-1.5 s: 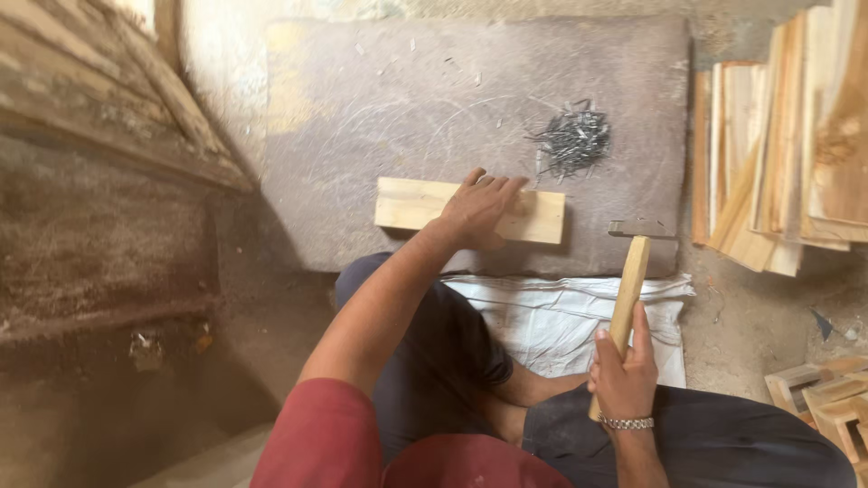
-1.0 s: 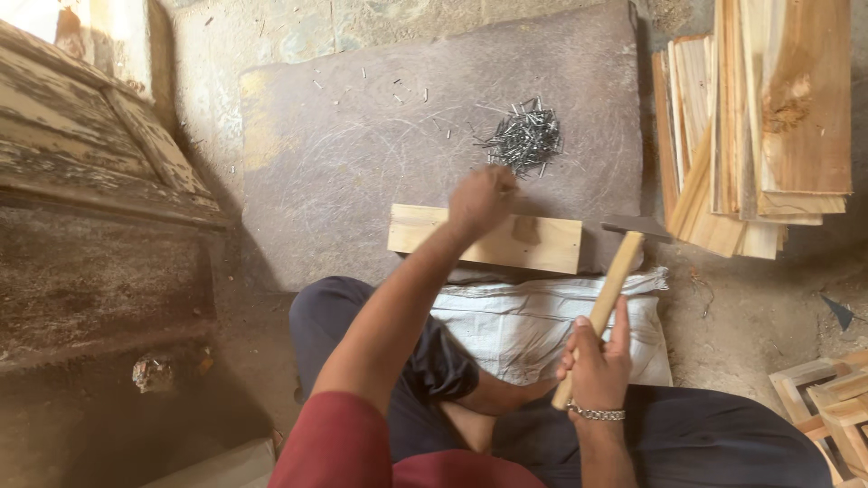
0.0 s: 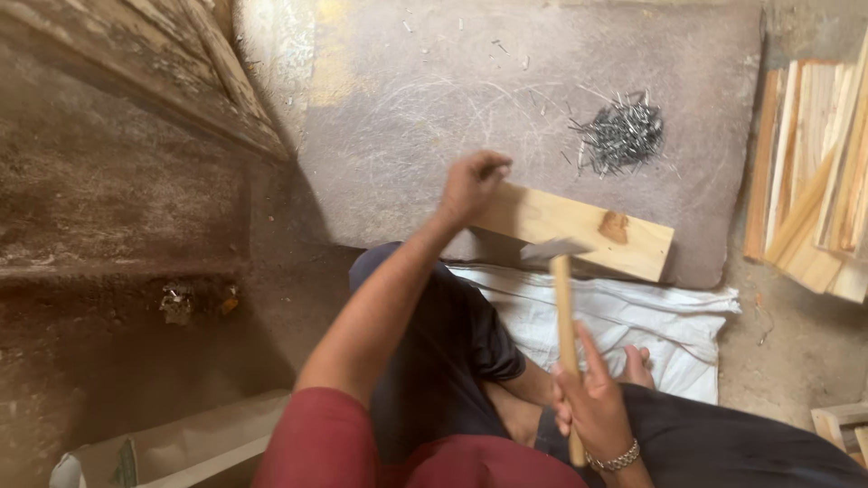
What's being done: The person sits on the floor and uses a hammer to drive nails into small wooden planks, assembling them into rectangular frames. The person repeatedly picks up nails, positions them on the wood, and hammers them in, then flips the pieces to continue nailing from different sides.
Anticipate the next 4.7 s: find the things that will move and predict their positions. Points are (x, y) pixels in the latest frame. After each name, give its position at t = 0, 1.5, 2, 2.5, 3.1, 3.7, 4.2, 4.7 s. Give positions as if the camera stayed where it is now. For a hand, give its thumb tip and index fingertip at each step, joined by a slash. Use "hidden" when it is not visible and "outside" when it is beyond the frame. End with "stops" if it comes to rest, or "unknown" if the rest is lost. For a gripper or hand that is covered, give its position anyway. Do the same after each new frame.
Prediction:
wooden-handled hammer: (566, 332) (535, 348) (592, 297) (564, 237) (574, 233) (583, 230) (574, 241) (572, 229)
small steel nail: (505, 171) (531, 182) (526, 184) (527, 183) (526, 180) hidden hidden hidden
left hand: (506, 168)/(510, 161) (525, 179)/(531, 172) (528, 187)/(524, 146) (528, 186)/(510, 130) (526, 187)/(505, 128) (495, 218)/(504, 176) stops
right hand: (556, 370)/(577, 325) (535, 359)/(529, 341) (550, 351)/(582, 310) (554, 283)/(573, 239) (558, 283)/(585, 244) (557, 280)/(586, 246) (555, 279)/(569, 251) (558, 284)/(581, 249)

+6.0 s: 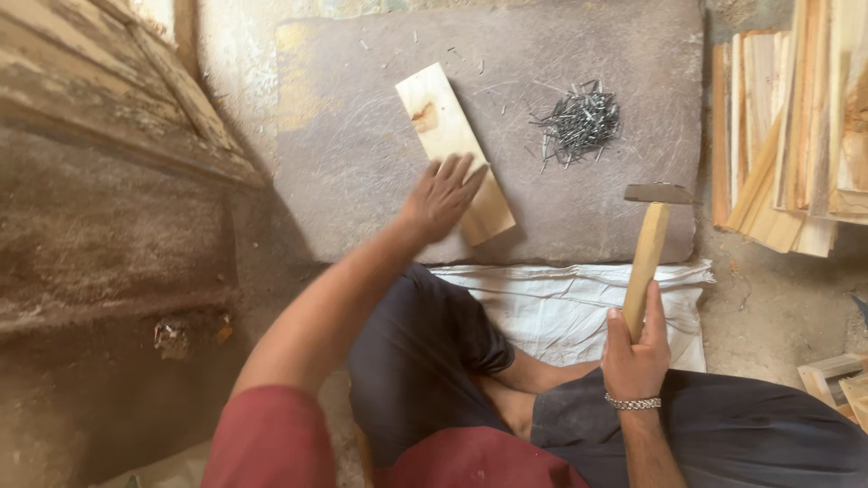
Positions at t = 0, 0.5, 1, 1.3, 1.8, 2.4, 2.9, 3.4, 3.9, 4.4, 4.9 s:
wooden-handled hammer: (642, 271) (626, 281) (631, 283) (625, 281) (602, 278) (599, 297) (612, 286) (611, 290) (560, 243) (576, 229) (612, 214)
wooden box with pale base: (454, 155) (460, 195) (465, 194) (465, 194) (465, 194) (460, 211) (464, 207) (462, 206) (461, 210) (464, 208) (469, 210)
small steel nail: hidden hidden hidden (537, 125) (501, 186) (528, 191) (522, 186) (525, 189) (524, 192) (523, 189) hidden
left hand: (455, 214)/(481, 165) (474, 224)/(488, 177) (527, 149)/(531, 144) (529, 143)/(530, 141) (501, 187)/(507, 183) (509, 193)/(519, 182) (516, 187)/(523, 180) (521, 189)/(528, 180) (521, 197)/(513, 143) (519, 198)/(506, 137) (507, 191)/(507, 144)
right hand: (613, 313)/(652, 284) (604, 306)/(638, 279) (607, 304)/(641, 278) (607, 305)/(637, 280) (584, 306)/(626, 275) (539, 199)/(536, 195) (578, 304)/(636, 288) (590, 310)/(606, 289) (553, 294)/(572, 257) (567, 290)/(587, 255) (585, 284)/(605, 255)

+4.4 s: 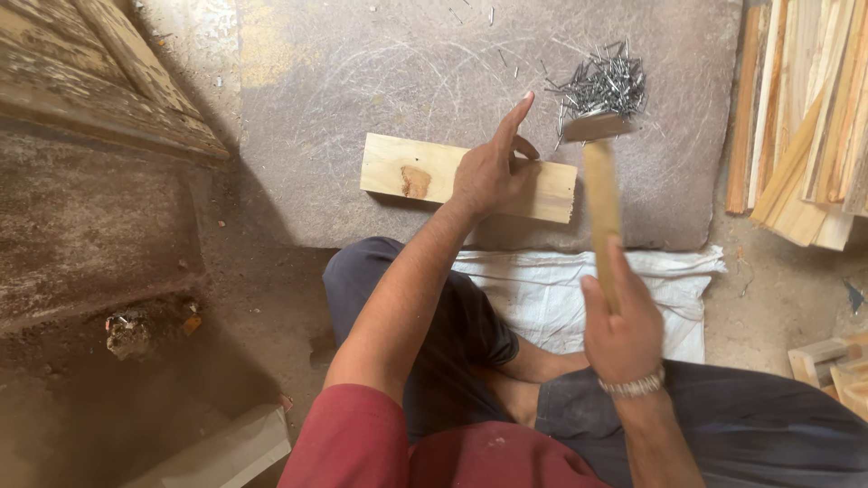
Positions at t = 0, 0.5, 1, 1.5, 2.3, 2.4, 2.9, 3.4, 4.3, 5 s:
wooden-handled hammer: (605, 217) (653, 206) (622, 211) (607, 270) (604, 253) (603, 253) (609, 239) (609, 239) (617, 229) (440, 154)
wooden box with pale base: (468, 179) (472, 180) (467, 174) (461, 174) (461, 174) (461, 174) (481, 170) (490, 172) (487, 164) (490, 162)
small steel nail: hidden hidden hidden hidden (531, 88) (476, 97) (390, 128) (400, 131) (410, 128) (407, 126)
left hand: (530, 170)/(524, 98) (517, 161)/(522, 106) (511, 156)/(512, 116) (526, 130)/(524, 119) (534, 96)/(536, 88) (487, 96)/(487, 83) (392, 125)/(392, 115) (396, 124)/(400, 115) (413, 129)/(408, 118) (409, 132)/(372, 83)
right hand: (589, 282)/(616, 247) (613, 280)/(643, 252) (588, 270)/(625, 244) (584, 297)/(613, 265) (590, 281)/(610, 250) (586, 280)/(606, 251) (469, 170)/(467, 158) (428, 143)/(434, 127) (590, 269)/(606, 252) (471, 211)/(464, 165)

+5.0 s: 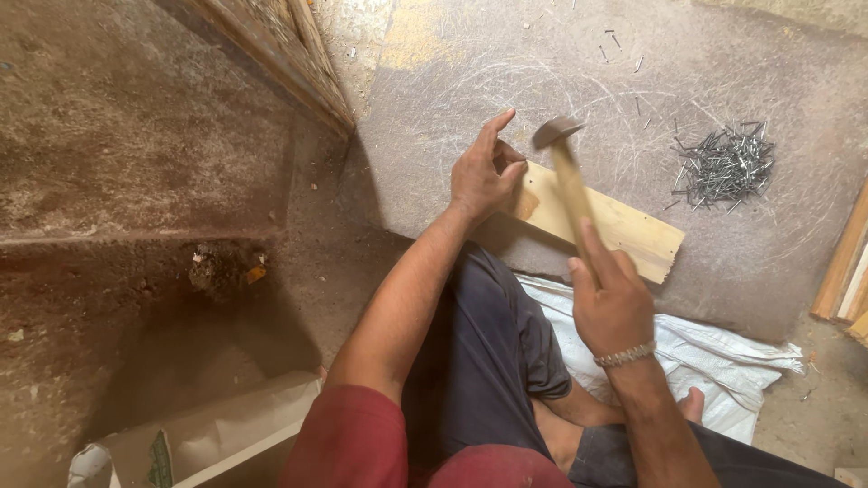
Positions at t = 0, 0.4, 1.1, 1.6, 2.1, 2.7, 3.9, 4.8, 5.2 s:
wooden-handled hammer: (576, 206) (579, 216) (725, 213) (618, 281) (694, 368) (674, 344) stops
wooden box with pale base: (586, 220) (586, 219) (579, 216) (575, 227) (606, 245) (621, 318) (669, 344) (447, 84) (415, 58)
left hand: (522, 167)/(508, 113) (519, 166)/(500, 105) (497, 156)/(493, 121) (498, 155)/(493, 126) (577, 275)/(628, 211) (577, 304)/(650, 342) (646, 303)/(741, 357) (450, 116)/(398, 89) (468, 137)/(432, 108)
right hand: (575, 265)/(587, 221) (570, 267)/(585, 222) (630, 275)/(654, 256) (592, 329)/(627, 296) (673, 382)/(709, 366) (635, 465)/(627, 402) outside/(704, 476) (600, 425)/(611, 394) (628, 410)/(637, 375)

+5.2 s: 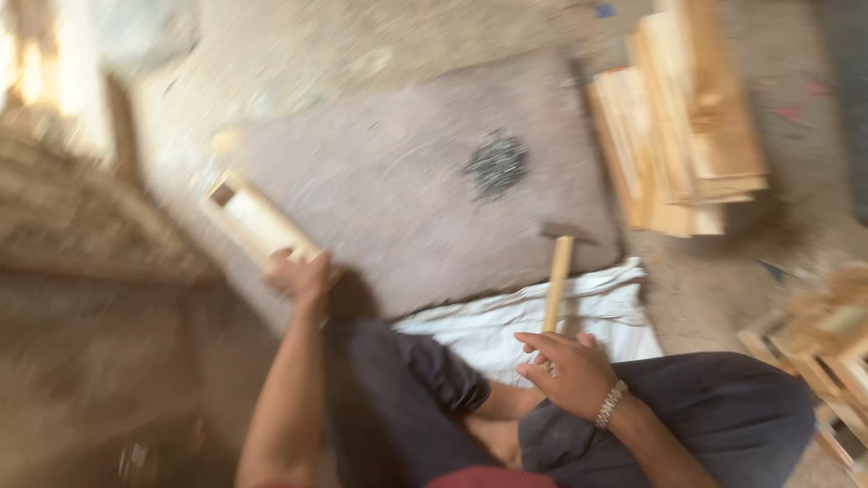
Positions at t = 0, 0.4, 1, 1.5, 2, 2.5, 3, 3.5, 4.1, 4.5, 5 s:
open rectangular wooden frame: hidden hidden outside outside (580, 334) (531, 321) (463, 320) (454, 337) (450, 280) stops
left hand: (327, 254)/(292, 251) (354, 240)/(318, 216) (468, 303)/(463, 295) (518, 305)/(514, 275) (548, 364)/(544, 328) (499, 331)/(497, 314) (363, 350)/(443, 284) (359, 340)/(418, 285) (424, 280)/(439, 290) (366, 284)/(353, 287) (371, 281)/(355, 283)
right hand: (527, 373)/(523, 343) (555, 344)/(557, 316) outside outside (620, 367)/(597, 331) (585, 365)/(574, 310) (530, 413)/(522, 401) (524, 415)/(571, 375) (506, 310)/(506, 247) (505, 295)/(495, 240) (572, 222)/(610, 174)

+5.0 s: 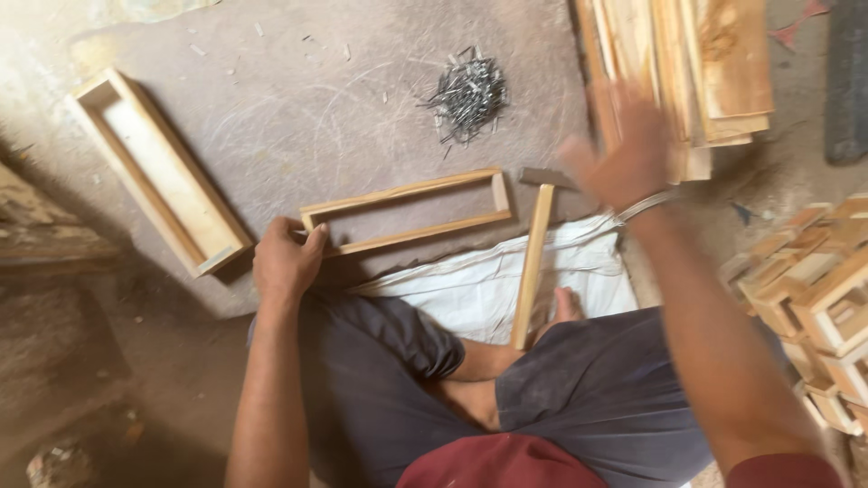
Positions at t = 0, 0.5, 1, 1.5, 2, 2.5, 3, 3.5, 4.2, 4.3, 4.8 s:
brown plank with rough knot: (734, 47) (775, 2) (482, 274) (479, 280) (433, 344) (429, 331) (435, 330) (471, 329) (839, 81) (810, 94) (780, 115)
pale plank with arched grain: hidden (706, 69) (706, 69) (706, 69) (706, 69) (706, 69) (706, 69) (706, 69) (706, 69) (706, 69) (755, 48)
left hand: (322, 231)/(299, 233) (323, 221)/(294, 218) (375, 237)/(387, 215) (379, 254)/(383, 233) (276, 269)/(334, 226) (280, 276)/(324, 222) (294, 296)/(330, 230) (365, 253)/(397, 241) (423, 265)/(418, 228) (414, 261)/(405, 226) (417, 257)/(400, 224)
right hand: (569, 149)/(619, 88) (797, 79)/(802, 61) (600, 286)/(532, 296) (600, 287)/(533, 300) (513, 407)/(509, 381) (524, 372)/(548, 327) (530, 355)/(564, 304) (531, 412)/(543, 323) (793, 150)/outside (788, 133)/outside (760, 145)/(782, 106)

